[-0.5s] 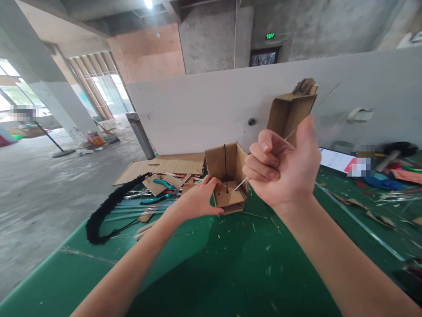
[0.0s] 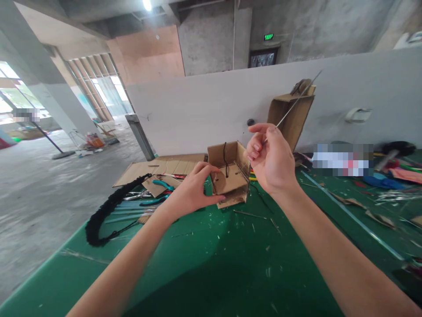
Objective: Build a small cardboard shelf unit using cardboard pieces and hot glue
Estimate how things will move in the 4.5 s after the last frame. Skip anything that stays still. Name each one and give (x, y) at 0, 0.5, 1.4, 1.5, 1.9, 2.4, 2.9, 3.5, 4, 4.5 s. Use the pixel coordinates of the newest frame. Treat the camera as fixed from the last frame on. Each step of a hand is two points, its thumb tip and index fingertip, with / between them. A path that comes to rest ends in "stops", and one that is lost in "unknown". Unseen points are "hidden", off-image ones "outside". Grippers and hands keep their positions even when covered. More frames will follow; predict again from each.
small open-front cardboard box with black cord: (229, 183) (229, 181) (228, 181) (228, 181) (228, 181) (229, 178) (229, 177) (230, 175) stops
thin wooden skewer: (285, 117) (247, 131) (245, 139) (243, 141) (241, 146) (244, 143) (237, 157) hidden hidden hidden
left hand: (225, 197)/(222, 174) (223, 195)/(221, 172) (220, 191)/(219, 172) (220, 191)/(219, 173) (221, 191)/(219, 172) (225, 188)/(220, 171) (225, 187)/(220, 171) (228, 185)/(221, 169) (229, 183)/(223, 167) (226, 180)/(221, 166)
right hand: (269, 122)/(253, 132) (241, 141)/(229, 152) (236, 155)/(231, 144) (236, 156)/(231, 146) (236, 162)/(232, 137) (241, 155)/(247, 114) (238, 155)/(232, 132) (240, 154)/(236, 139) (244, 155)/(244, 153) (239, 205)/(240, 199)

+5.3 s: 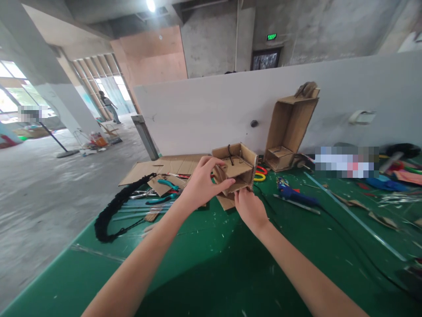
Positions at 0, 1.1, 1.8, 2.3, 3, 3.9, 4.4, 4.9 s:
left hand: (231, 181)/(226, 166) (230, 181)/(226, 167) (229, 181)/(224, 167) (229, 182)/(224, 167) (231, 186)/(227, 172) (226, 208)/(229, 204) (233, 190)/(236, 186) (236, 190)/(234, 198)
right hand: (238, 193)/(239, 195) (239, 193)/(234, 191) (238, 193)/(234, 192) (236, 193)/(233, 194) (237, 195)/(234, 194) (235, 196)/(233, 198) (239, 196)/(235, 197) (258, 215)/(254, 214)

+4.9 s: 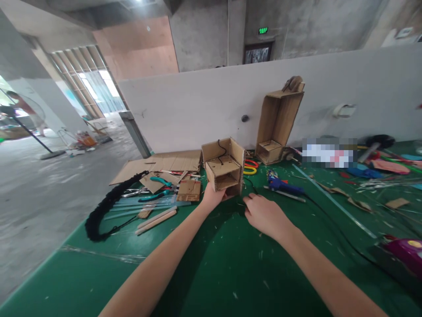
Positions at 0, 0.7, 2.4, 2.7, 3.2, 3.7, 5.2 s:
left hand: (227, 184)/(226, 191) (222, 188)/(221, 196) (224, 184)/(224, 177) (223, 185)/(224, 180) (224, 184)/(223, 175) unknown
right hand: (248, 206)/(244, 206) (244, 194)/(248, 194) (234, 185)/(233, 188) (236, 188)/(232, 188) (236, 183)/(234, 186) (235, 183)/(233, 187) (233, 179)/(233, 184)

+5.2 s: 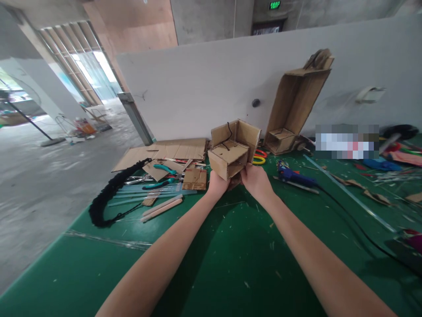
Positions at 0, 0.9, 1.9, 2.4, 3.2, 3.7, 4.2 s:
small open-front cardboard box with black cord: (228, 158) (230, 160) (232, 159) (233, 159) (244, 167) (241, 168) (236, 168)
right hand: (243, 168)/(242, 173) (255, 188)/(254, 188) (252, 191)/(252, 190) (252, 191)/(252, 190) (238, 189)/(242, 192) (234, 186)/(238, 184) (231, 182)/(234, 175)

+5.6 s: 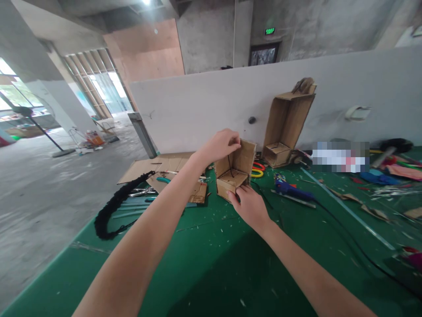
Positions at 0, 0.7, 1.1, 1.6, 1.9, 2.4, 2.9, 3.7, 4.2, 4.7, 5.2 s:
small open-front cardboard box with black cord: (231, 185) (234, 178) (236, 178) (237, 169) (236, 168) (234, 163) (232, 158) (217, 138) (215, 145) (227, 166) (225, 167)
short three-walled cardboard frame: (235, 166) (235, 164) (236, 165) (237, 167) (235, 167) (233, 162) (232, 157) (223, 144) (217, 150) (229, 162) (226, 163)
left hand: (238, 145)/(238, 147) (223, 139)/(228, 143) (229, 163)/(228, 161) (217, 177)/(224, 173) (221, 195)/(222, 188) (224, 181)/(226, 184) (227, 178)/(229, 185) (220, 163)/(222, 171) (215, 165)/(217, 169) (216, 177)/(217, 177) unknown
right hand: (230, 192)/(233, 197) (235, 185)/(236, 189) (235, 186)/(238, 191) (236, 179)/(239, 184) (236, 175)/(239, 180) (234, 171)/(239, 176) (234, 171)/(238, 156) (228, 191)/(224, 182) (235, 188)/(233, 195) (249, 203)/(244, 209) (257, 202)/(247, 195)

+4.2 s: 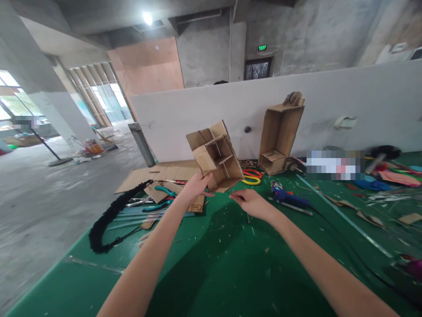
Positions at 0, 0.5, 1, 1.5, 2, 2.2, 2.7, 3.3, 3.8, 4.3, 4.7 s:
small open-front cardboard box with black cord: (212, 154) (225, 174) (223, 176) (222, 177) (223, 177) (223, 177) (222, 177) (223, 177) (222, 180) stops
short three-walled cardboard frame: (215, 158) (227, 171) (224, 171) (222, 172) (223, 171) (222, 171) stops
thin wooden skewer: hidden hidden hidden hidden hidden hidden hidden (252, 219) (234, 131) (215, 140) (214, 147)
left hand: (213, 174)/(215, 177) (214, 186)/(215, 185) unknown
right hand: (233, 196)/(231, 204) (247, 212)/(243, 217) (255, 211)/(245, 204) (255, 217)/(242, 217) (253, 219)/(244, 217) (235, 229)/(232, 229) (226, 229)/(223, 233) (256, 222)/(249, 223) (223, 155)/(219, 159) (215, 163)/(212, 164) (214, 162)/(215, 166)

